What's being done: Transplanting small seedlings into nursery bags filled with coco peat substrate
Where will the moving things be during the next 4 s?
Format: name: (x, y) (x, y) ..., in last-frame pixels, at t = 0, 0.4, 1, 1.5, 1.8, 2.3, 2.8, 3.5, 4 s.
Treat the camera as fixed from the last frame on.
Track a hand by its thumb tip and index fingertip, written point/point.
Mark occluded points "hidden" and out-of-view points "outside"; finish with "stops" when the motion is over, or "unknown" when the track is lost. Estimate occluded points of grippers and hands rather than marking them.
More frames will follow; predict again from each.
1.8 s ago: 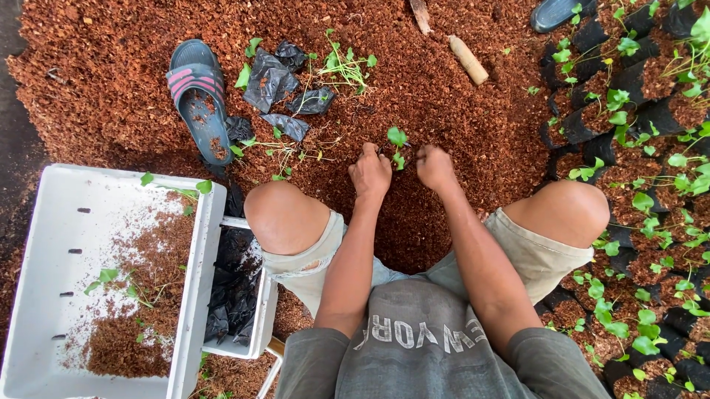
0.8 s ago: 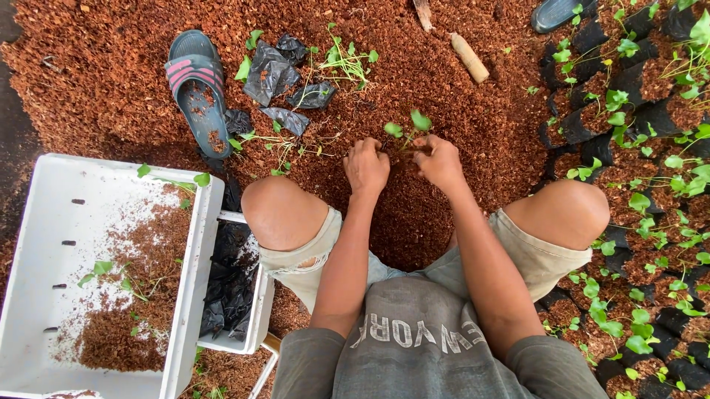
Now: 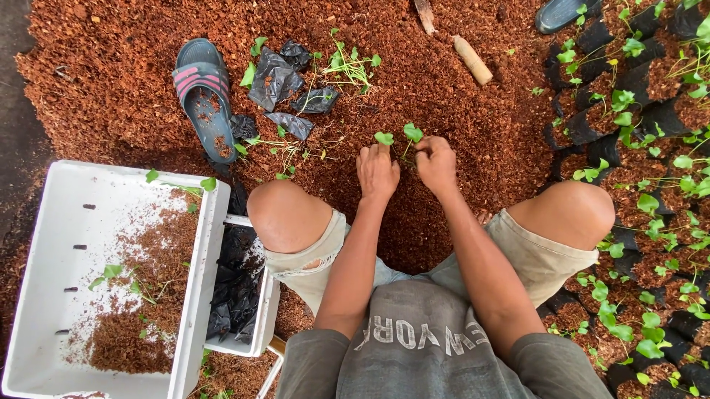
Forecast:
green seedling in black nursery bag: (402, 150) (403, 150) (415, 177) (407, 158) (404, 159) (403, 159) (394, 148) (403, 157) (401, 153)
left hand: (393, 166)/(389, 156) (406, 161)/(399, 163) (402, 170)/(404, 167) (391, 166)/(392, 161) stops
right hand: (423, 155)/(418, 151) (415, 195)/(412, 189) (415, 148)/(405, 138) (419, 159)/(413, 151) (412, 163)/(411, 155) (418, 165)/(420, 160) (421, 195)/(418, 194) (411, 169)/(413, 162) (408, 164)/(404, 152)

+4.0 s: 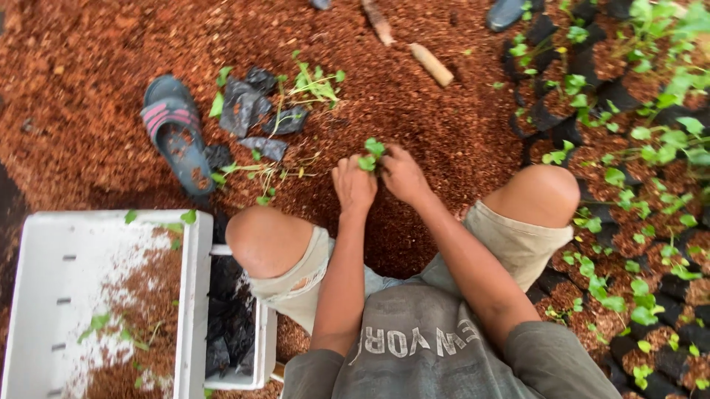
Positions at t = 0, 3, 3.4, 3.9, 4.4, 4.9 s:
left hand: (369, 174)/(366, 166) (384, 167)/(389, 158) (395, 137)/(396, 125) (248, 75)/(244, 60) (260, 138)/(261, 130) (256, 138)/(243, 142)
right hand: (382, 169)/(377, 159) outside (627, 13)/(613, 15) (425, 85)/(422, 84) (411, 125)/(410, 114) (420, 127)/(416, 115)

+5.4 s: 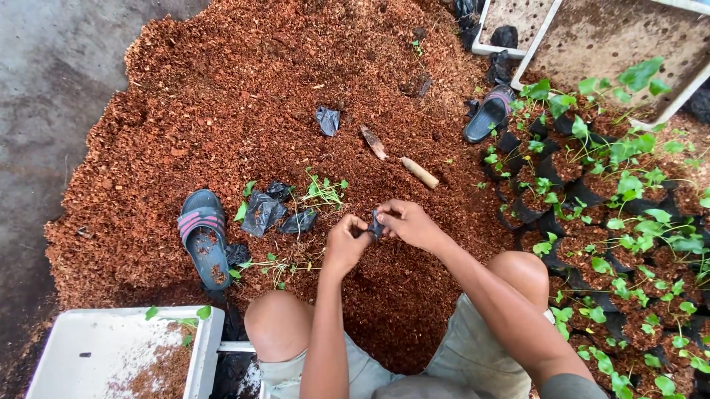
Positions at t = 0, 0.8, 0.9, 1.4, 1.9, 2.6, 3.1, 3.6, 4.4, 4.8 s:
small folded black nursery bag: (375, 226) (386, 232) (385, 232) (378, 233) (386, 234) (381, 236) stops
left hand: (367, 240)/(363, 231) (375, 230)/(375, 235) (372, 229)/(370, 231) (370, 236)/(359, 221) (378, 236)/(381, 233) (375, 236)/(380, 232) (364, 240)/(363, 233) (373, 242)/(372, 236) stops
right hand: (381, 219)/(377, 214) (396, 214)/(393, 208) (395, 215)/(391, 209) (386, 230)/(386, 213) (380, 227)/(388, 212) (377, 231)/(382, 216) (385, 239)/(383, 220) (389, 243)/(383, 227) (381, 232)/(378, 224) (386, 253)/(383, 251)

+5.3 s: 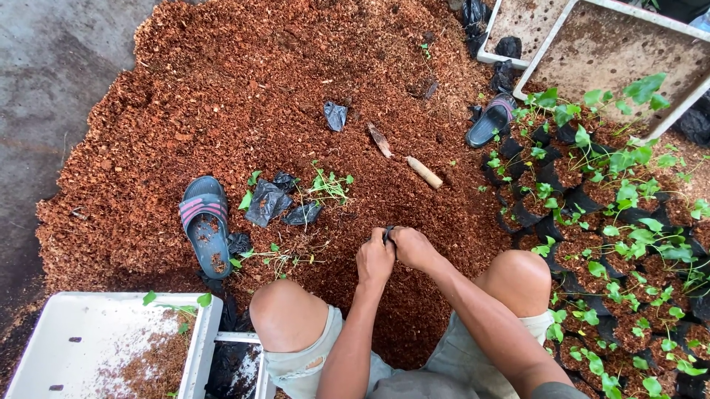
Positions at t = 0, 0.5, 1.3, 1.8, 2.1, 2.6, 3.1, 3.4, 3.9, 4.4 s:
small folded black nursery bag: (388, 235) (387, 234) (373, 240) (360, 242) (354, 231) (348, 228) (331, 216) (332, 221) (374, 241) (386, 249)
left hand: (389, 244)/(390, 239) (389, 241)/(389, 231) (367, 243)/(375, 233) (348, 247)/(353, 237) (343, 238)/(341, 222) (339, 233)/(336, 220) (321, 228)/(315, 213) (322, 232)/(317, 216) (364, 244)/(363, 229) (384, 256)/(385, 238)
right hand: (399, 249)/(393, 250) (395, 248)/(386, 241) (403, 206)/(402, 204) (394, 250)/(401, 235) (368, 273)/(370, 253) (394, 273)/(379, 264) (351, 243)/(350, 234) (365, 262)/(362, 242) (403, 265)/(403, 249) (397, 239)/(391, 220)

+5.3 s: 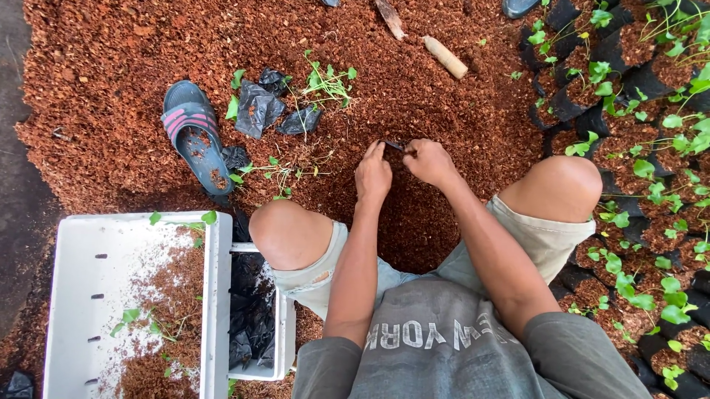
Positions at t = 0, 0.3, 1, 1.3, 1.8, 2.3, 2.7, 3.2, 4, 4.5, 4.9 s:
left hand: (382, 168)/(384, 147) (378, 166)/(376, 147) (375, 165)/(377, 148) (375, 167)/(379, 150) (378, 167)/(370, 152) (381, 158)/(383, 153) (377, 159)/(380, 149) (382, 158)/(386, 152) (371, 160)/(372, 154) (379, 152)/(382, 148) (380, 158)/(380, 145)
right hand: (409, 161)/(408, 159) (415, 179)/(428, 162) (400, 147)/(389, 135) (403, 169)/(387, 160) (399, 175)/(392, 171) (392, 186)/(389, 168) (402, 181)/(393, 181) (401, 179)/(396, 180) (397, 183)/(397, 177) (403, 177)/(401, 179) (405, 172)/(402, 171)

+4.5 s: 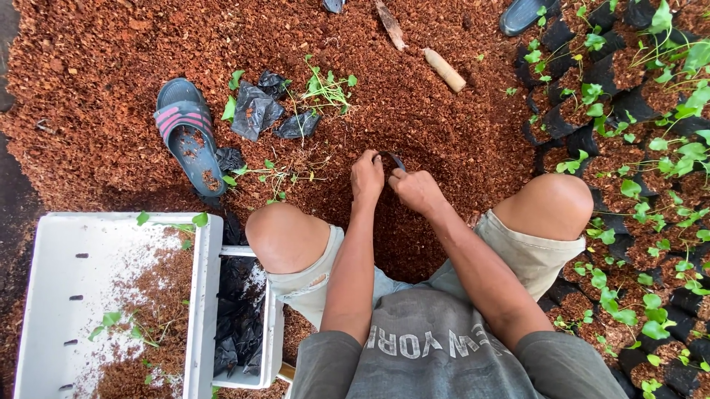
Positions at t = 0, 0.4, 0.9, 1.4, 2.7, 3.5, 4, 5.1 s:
bunch of green seedlings: (327, 90) (327, 90) (327, 90) (327, 90) (343, 90) (317, 119) (371, 141) (397, 156)
crumpled black nursery bag: (296, 125) (296, 125) (296, 125) (296, 125) (296, 125) (297, 133) (336, 142) (336, 142)
left hand: (378, 160)/(381, 156) (379, 165)/(380, 152) (384, 162)/(387, 159) (379, 160)/(381, 156) (355, 93)/(356, 85) (333, 105)/(340, 99) (391, 159)/(395, 152) (381, 159)/(376, 153)
right hand: (400, 185)/(399, 188) (404, 181)/(401, 180) (399, 192)/(391, 176) (397, 191)/(392, 179) (396, 179)/(392, 170) (395, 177)/(390, 172) (419, 136)/(409, 134) (406, 155)/(398, 154)

